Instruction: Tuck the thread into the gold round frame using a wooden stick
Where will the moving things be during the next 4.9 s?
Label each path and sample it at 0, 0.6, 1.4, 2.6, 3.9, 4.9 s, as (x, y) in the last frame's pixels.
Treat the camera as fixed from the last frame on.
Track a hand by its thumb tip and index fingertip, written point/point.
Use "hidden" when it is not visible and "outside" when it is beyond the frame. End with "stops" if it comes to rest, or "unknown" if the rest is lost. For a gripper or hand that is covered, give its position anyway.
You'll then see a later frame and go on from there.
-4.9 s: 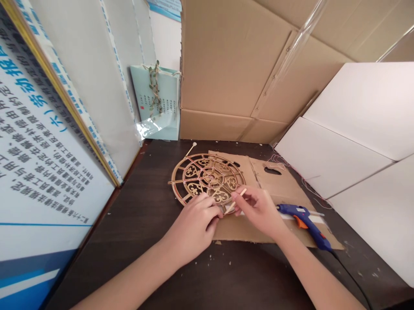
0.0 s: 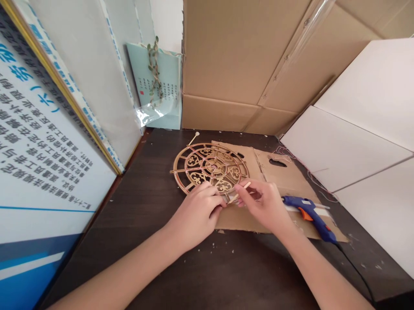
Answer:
left hand: (218, 206)/(226, 212) (218, 206)/(226, 213) (219, 205)/(226, 211) (206, 198)/(215, 206) (209, 204)/(217, 212) (219, 201)/(223, 209)
right hand: (234, 186)/(235, 199) (236, 182)/(239, 196) (238, 179)/(241, 194) (235, 185)/(235, 201) (231, 191)/(235, 209) (253, 189)/(236, 195)

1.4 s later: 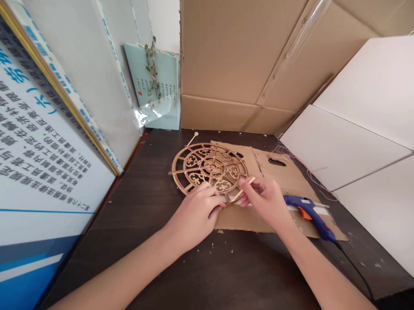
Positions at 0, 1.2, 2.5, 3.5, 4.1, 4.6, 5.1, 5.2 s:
thin wooden stick: (243, 189) (238, 193) (234, 198) (243, 195) (239, 197) stops
left hand: (218, 205)/(224, 210) (204, 198)/(214, 205) (208, 204)/(216, 212) (218, 201)/(221, 208) (210, 198)/(219, 204) (207, 199)/(213, 205) (210, 196)/(214, 204) (211, 196)/(214, 204)
right hand: (237, 178)/(240, 193) (233, 185)/(234, 200) (229, 191)/(234, 208) (251, 189)/(234, 195) (230, 193)/(224, 204) (227, 193)/(224, 207) (229, 191)/(225, 205) (229, 191)/(225, 206)

